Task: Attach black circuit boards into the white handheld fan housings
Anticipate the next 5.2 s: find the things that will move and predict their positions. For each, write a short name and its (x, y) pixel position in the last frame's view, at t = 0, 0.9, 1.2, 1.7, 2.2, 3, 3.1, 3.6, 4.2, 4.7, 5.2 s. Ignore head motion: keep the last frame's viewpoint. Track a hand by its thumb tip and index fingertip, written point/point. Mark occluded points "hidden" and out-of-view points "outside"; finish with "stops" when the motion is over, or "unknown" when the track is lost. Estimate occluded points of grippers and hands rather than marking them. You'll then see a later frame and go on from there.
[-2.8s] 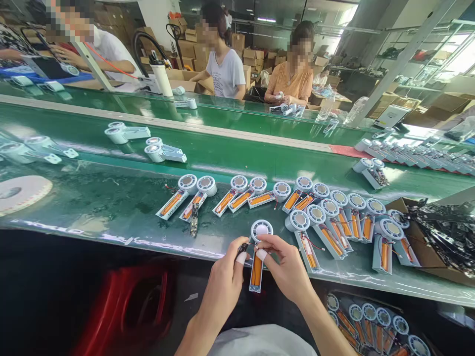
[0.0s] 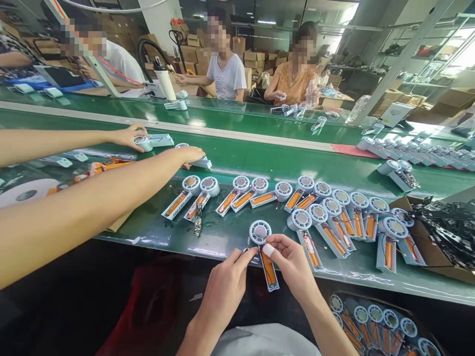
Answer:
white handheld fan housing: (265, 253) (265, 252) (265, 252) (266, 252) (265, 252) (265, 262) (265, 262) (254, 252) (261, 256) (266, 254) (266, 249)
black circuit board: (244, 254) (244, 260) (244, 261) (244, 261) (241, 262) (290, 288) (291, 290) (282, 262) (276, 275) (276, 267) (278, 263)
left hand: (240, 263)/(258, 249) (249, 258)/(256, 251) (246, 261)/(255, 247) (248, 258)/(257, 248) (248, 258)/(262, 251) (274, 257)/(271, 264) (272, 257)/(275, 259) (255, 248)/(259, 251) (258, 249)/(268, 245) (267, 252)/(270, 245) (268, 248)/(272, 250)
right hand: (263, 245)/(262, 243) (263, 249)/(256, 254) (264, 250)/(257, 252) (261, 250)/(258, 254) (258, 252)/(255, 257) (271, 261)/(266, 265) (273, 269)/(268, 265) (276, 255)/(274, 265) (269, 262)/(278, 292) (274, 254)/(275, 280) (280, 271)/(279, 249)

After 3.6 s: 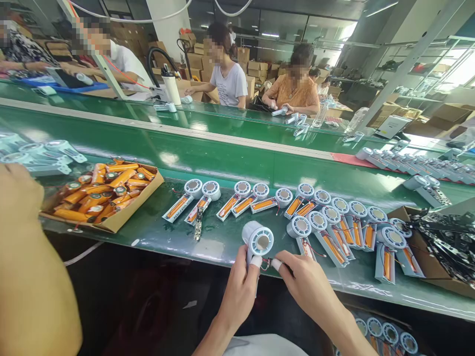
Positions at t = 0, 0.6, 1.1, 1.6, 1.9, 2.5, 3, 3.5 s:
white handheld fan housing: (255, 257) (262, 262) (267, 260) (268, 254) (263, 257) (263, 253) (262, 251) (262, 248)
black circuit board: (283, 269) (278, 282) (278, 273) (279, 270) (277, 271) (270, 267) (266, 273) (264, 259)
left hand: (256, 253)/(260, 257) (259, 255)/(269, 251) (268, 258)/(271, 251) (270, 254)/(273, 256) (265, 251)/(269, 257) (258, 246)/(266, 243) (261, 246)/(260, 238) (263, 243)/(265, 257)
right hand: (277, 262)/(275, 272) (270, 268)/(279, 299) (275, 260)/(276, 286) (280, 278)/(279, 255) (281, 282)/(277, 257) (276, 275)/(268, 250) (269, 289)/(264, 247) (266, 270)/(266, 248)

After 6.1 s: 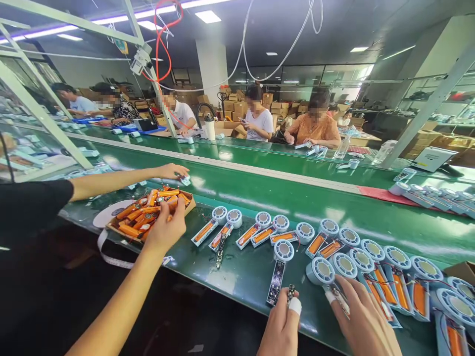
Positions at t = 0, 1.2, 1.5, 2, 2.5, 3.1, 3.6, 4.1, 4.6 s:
white handheld fan housing: (334, 292) (323, 305) (323, 305) (322, 302) (318, 301) (314, 305) (310, 309) (311, 302) (311, 301)
black circuit board: (290, 299) (301, 318) (291, 299) (295, 303) (312, 309) (290, 292) (309, 284) (300, 307) (294, 296)
left hand: (270, 284)/(269, 272) (311, 301)/(290, 330) (298, 298)/(298, 323) (304, 303)/(305, 309) (315, 317)/(323, 318) (302, 287)/(304, 299) (310, 285)/(316, 289) (305, 306)/(311, 313) (307, 295)/(310, 303)
right hand: (333, 297)/(332, 280) (342, 303)/(337, 291) (346, 294)/(340, 285) (327, 299)/(320, 302) (325, 302)/(317, 298) (319, 319)/(303, 311) (308, 305)/(301, 314) (314, 301)/(309, 295) (316, 304)/(310, 295)

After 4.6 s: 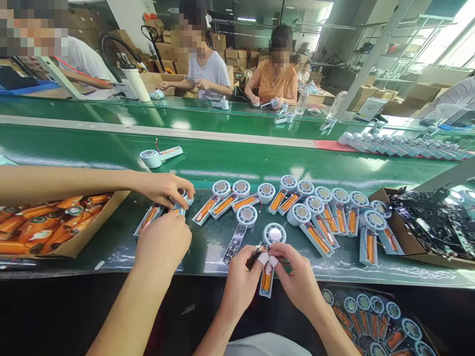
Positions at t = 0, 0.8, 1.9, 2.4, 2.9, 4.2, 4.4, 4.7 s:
left hand: (266, 254)/(269, 259) (261, 252)/(264, 265) (185, 234)/(199, 244) (184, 243)/(196, 248) (233, 255)/(244, 253) (256, 267)/(261, 254) (256, 267)/(260, 253) (258, 264)/(264, 254)
right hand: (274, 258)/(268, 253) (277, 251)/(267, 250) (277, 251)/(268, 253) (277, 256)/(266, 255) (286, 261)/(281, 245) (275, 255)/(265, 252) stops

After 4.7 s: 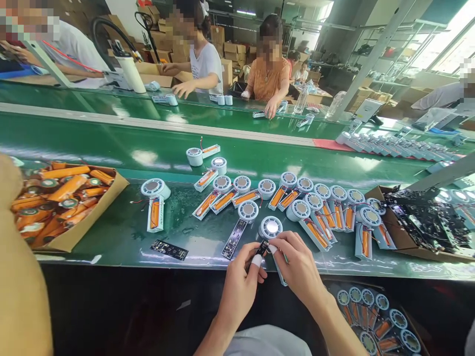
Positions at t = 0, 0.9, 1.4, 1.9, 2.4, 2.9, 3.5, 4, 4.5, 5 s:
black circuit board: (258, 254) (254, 255) (254, 254) (254, 256) (255, 256) (256, 255) (256, 255) (255, 258) (255, 271) (253, 262)
left hand: (259, 257)/(265, 248) (257, 255)/(269, 246) (253, 255)/(259, 248) (252, 263)/(263, 244) (253, 272)/(269, 251) (252, 266)/(258, 249) (250, 265)/(260, 250) (253, 265)/(259, 254) (257, 272)/(266, 257) (260, 266)/(265, 254)
right hand: (276, 246)/(267, 246) (272, 246)/(263, 244) (280, 262)/(271, 256) (276, 249)/(271, 253) (274, 250)/(268, 252) (274, 249)/(266, 252) (272, 250)/(266, 252) (275, 253)/(266, 254) (277, 251)/(269, 252) (277, 250)/(268, 252)

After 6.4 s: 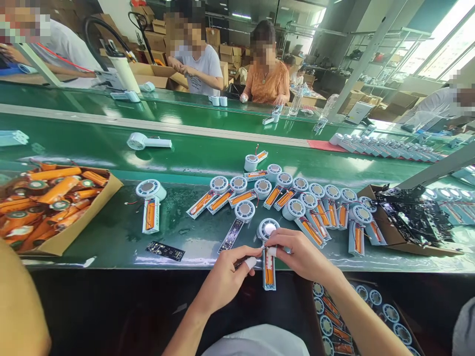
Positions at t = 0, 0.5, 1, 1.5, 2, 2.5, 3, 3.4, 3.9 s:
white handheld fan housing: (269, 252) (275, 249) (269, 256) (253, 251) (255, 251) stops
black circuit board: (246, 260) (286, 278) (300, 289) (288, 255) (271, 280) (272, 264) (266, 261) (271, 266) (269, 264)
left hand: (254, 259)/(266, 251) (260, 261)/(268, 251) (280, 258)/(278, 249) (256, 247)/(257, 241) (257, 249)/(258, 247) (260, 253)/(261, 239) (256, 245)/(258, 242) (256, 241)/(259, 239) (260, 242)/(262, 239)
right hand: (273, 248)/(263, 251) (273, 243)/(272, 247) (287, 263)/(283, 259) (279, 252)/(274, 240) (274, 286)/(270, 290) (270, 252)/(274, 279) (265, 270)/(265, 252) (276, 285)/(274, 261) (275, 285)/(275, 258)

